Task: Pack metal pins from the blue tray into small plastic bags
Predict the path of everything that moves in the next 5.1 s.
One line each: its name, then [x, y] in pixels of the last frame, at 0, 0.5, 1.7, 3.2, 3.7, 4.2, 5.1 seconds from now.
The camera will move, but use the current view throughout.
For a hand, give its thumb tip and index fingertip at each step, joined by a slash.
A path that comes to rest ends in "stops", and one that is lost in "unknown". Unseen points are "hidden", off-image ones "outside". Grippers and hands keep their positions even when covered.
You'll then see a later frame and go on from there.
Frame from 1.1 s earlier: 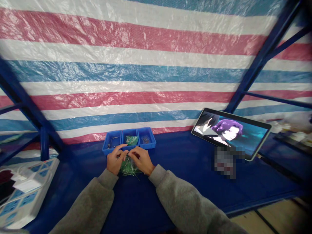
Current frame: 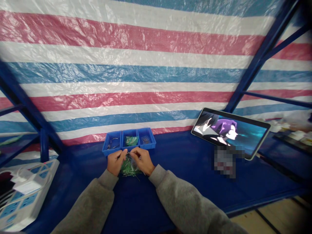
left hand: [126, 151]/[124, 161] [128, 153]/[130, 150] [126, 152]/[128, 147] [128, 153]/[127, 151] stops
right hand: [131, 153]/[130, 156] [134, 150]/[133, 159] [131, 153]/[130, 153] [138, 149]/[134, 147] [132, 154]/[129, 154] [134, 151]/[132, 153] [138, 148]/[133, 150]

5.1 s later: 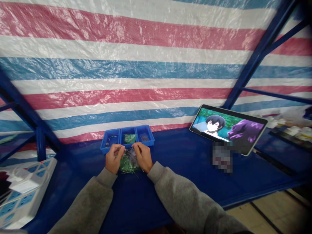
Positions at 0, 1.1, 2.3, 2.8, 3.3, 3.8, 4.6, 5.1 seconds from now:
left hand: [124, 149]/[123, 148] [124, 150]/[125, 146] [124, 149]/[125, 147] [124, 150]/[124, 146] [124, 148]/[124, 147] [126, 151]/[127, 148] [123, 149]/[126, 146] [112, 143]/[113, 141]
right hand: [136, 145]/[131, 148] [129, 152]/[127, 153] [134, 148]/[131, 144] [132, 150]/[129, 151] [132, 149]/[130, 150] [135, 147]/[131, 147] [129, 152]/[128, 154] [130, 151]/[129, 154]

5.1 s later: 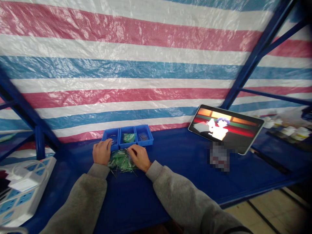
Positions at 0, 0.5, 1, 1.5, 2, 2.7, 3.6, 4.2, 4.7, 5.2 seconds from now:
left hand: [112, 142]/[112, 140] [115, 144]/[115, 141] [120, 149]/[122, 146] [122, 150]/[124, 147] [123, 150]/[124, 149] [123, 151]/[124, 150] [130, 157]/[129, 147] [130, 156]/[130, 147] [126, 154]/[131, 148] [122, 149]/[124, 146]
right hand: [129, 150]/[128, 153] [129, 149]/[129, 153] [132, 159]/[127, 153] [132, 157]/[130, 158] [131, 157]/[129, 156] [129, 155]/[128, 156] [133, 147]/[131, 148] [131, 148]/[131, 148] [131, 148]/[130, 149] [128, 151]/[127, 144]

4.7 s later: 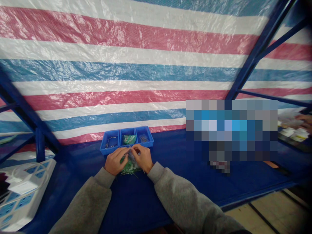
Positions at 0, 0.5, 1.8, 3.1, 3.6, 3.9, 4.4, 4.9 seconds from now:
left hand: [127, 156]/[131, 149] [123, 150]/[124, 148] [125, 152]/[125, 155] [126, 151]/[123, 145] [125, 150]/[127, 149] [126, 152]/[127, 151] [126, 150]/[122, 144] [128, 153]/[128, 151]
right hand: [132, 149]/[131, 150] [129, 153]/[127, 146] [131, 151]/[129, 151] [134, 149]/[130, 146] [132, 149]/[131, 150] [132, 150]/[130, 149] [133, 149]/[130, 143] [131, 150]/[130, 151]

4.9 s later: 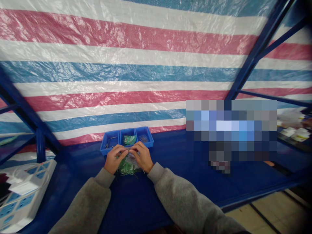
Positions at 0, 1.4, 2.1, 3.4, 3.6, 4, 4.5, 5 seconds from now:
small clear plastic bag: [131, 157] [134, 155] [140, 156] [129, 155] [128, 156] [127, 155] [127, 150] [129, 154]
left hand: [128, 153]/[128, 152] [122, 147]/[122, 155] [133, 164]/[135, 157] [125, 150]/[125, 150] [124, 150]/[124, 151] [123, 149]/[124, 150] [124, 150]/[121, 142] [124, 149]/[126, 148]
right hand: [131, 150]/[130, 152] [135, 145]/[134, 146] [142, 141]/[140, 140] [132, 149]/[130, 150] [131, 150]/[130, 151] [130, 151]/[129, 153] [134, 148]/[130, 145] [133, 148]/[131, 150]

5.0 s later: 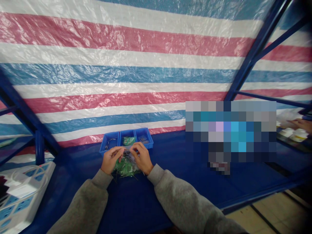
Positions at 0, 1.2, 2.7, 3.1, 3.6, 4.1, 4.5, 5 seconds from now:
left hand: [123, 150]/[125, 149] [125, 153]/[125, 151] [126, 153]/[125, 153] [125, 153]/[122, 155] [125, 151]/[125, 153] [125, 152]/[126, 153] [126, 152]/[124, 148] [125, 154]/[127, 149]
right hand: [132, 150]/[130, 151] [131, 151]/[130, 152] [132, 150]/[130, 150] [131, 151]/[129, 152] [131, 151]/[129, 153] [130, 152]/[129, 153] [132, 151]/[131, 144] [131, 152]/[129, 151]

